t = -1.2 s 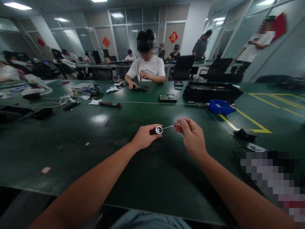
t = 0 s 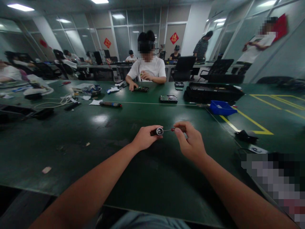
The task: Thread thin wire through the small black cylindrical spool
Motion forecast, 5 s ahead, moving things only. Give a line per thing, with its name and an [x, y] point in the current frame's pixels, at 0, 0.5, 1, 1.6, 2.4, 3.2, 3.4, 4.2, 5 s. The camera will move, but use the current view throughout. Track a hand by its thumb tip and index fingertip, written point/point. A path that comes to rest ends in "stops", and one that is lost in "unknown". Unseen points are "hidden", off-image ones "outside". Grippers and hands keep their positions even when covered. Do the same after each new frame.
right hand: [176, 128]/[173, 127] [183, 120]/[178, 123] [183, 122]/[179, 124] [182, 123]/[178, 125] [178, 126]/[175, 128] [183, 122]/[180, 123] [179, 124]/[177, 125] [180, 123]/[176, 123] [176, 125]/[176, 129]

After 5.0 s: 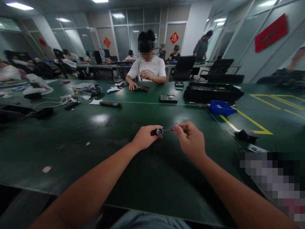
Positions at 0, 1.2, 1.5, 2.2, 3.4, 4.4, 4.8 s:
right hand: [176, 125]/[176, 128] [178, 126]/[176, 123] [183, 120]/[179, 124] [174, 126]/[177, 130] [185, 120]/[179, 124] [172, 127]/[174, 129] [176, 125]/[174, 125]

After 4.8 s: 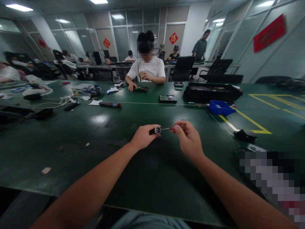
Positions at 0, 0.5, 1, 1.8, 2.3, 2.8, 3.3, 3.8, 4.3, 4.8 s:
small dark round insert: hidden hidden hidden hidden hidden [160, 133] [159, 134] [160, 135] [159, 143] [160, 141]
right hand: [175, 125]/[173, 125] [181, 121]/[178, 123] [172, 127]/[173, 128] [183, 120]/[179, 124] [177, 125]/[174, 125] [174, 128]/[171, 128] [173, 128]/[171, 129] [173, 128]/[170, 129] [174, 126]/[173, 128] [160, 143]/[159, 142]

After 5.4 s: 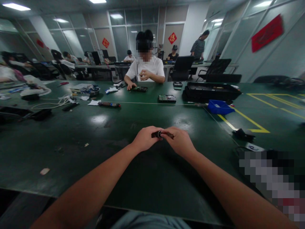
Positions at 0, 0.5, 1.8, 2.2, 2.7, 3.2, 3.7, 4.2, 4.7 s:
thin red-handled screwdriver: [170, 135] [172, 130] [170, 126] [169, 130] [169, 130] [174, 126] [171, 127] [169, 130] [173, 127]
left hand: [161, 139]/[165, 131] [161, 138]/[164, 129] [159, 134]/[159, 124] [159, 135]/[161, 126] stops
right hand: [164, 134]/[160, 134] [169, 129]/[167, 125] [174, 124]/[174, 123] [170, 127]/[178, 137] [172, 128]/[169, 127] [181, 119]/[177, 122] [175, 124]/[174, 124] [170, 131]/[168, 130] [180, 121]/[175, 123]

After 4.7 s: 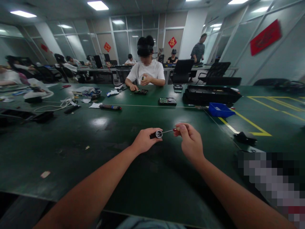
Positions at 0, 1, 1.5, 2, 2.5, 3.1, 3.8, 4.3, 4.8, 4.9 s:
right hand: [180, 124]/[176, 126] [177, 127]/[174, 127] [169, 133]/[174, 138] [175, 130]/[173, 126] [182, 124]/[178, 126] [179, 126]/[176, 127] [172, 132]/[171, 132] [181, 124]/[176, 126] [178, 127]/[175, 127] [175, 128]/[174, 128]

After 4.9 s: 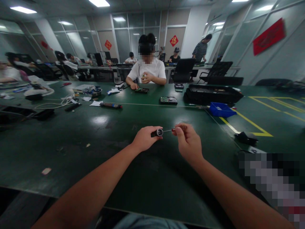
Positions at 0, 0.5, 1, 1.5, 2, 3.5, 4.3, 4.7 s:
right hand: [177, 127]/[175, 127] [175, 130]/[172, 131] [183, 121]/[180, 125] [179, 125]/[176, 126] [174, 130]/[173, 129] [176, 128]/[175, 128] [175, 129]/[174, 128] [179, 127]/[178, 128]

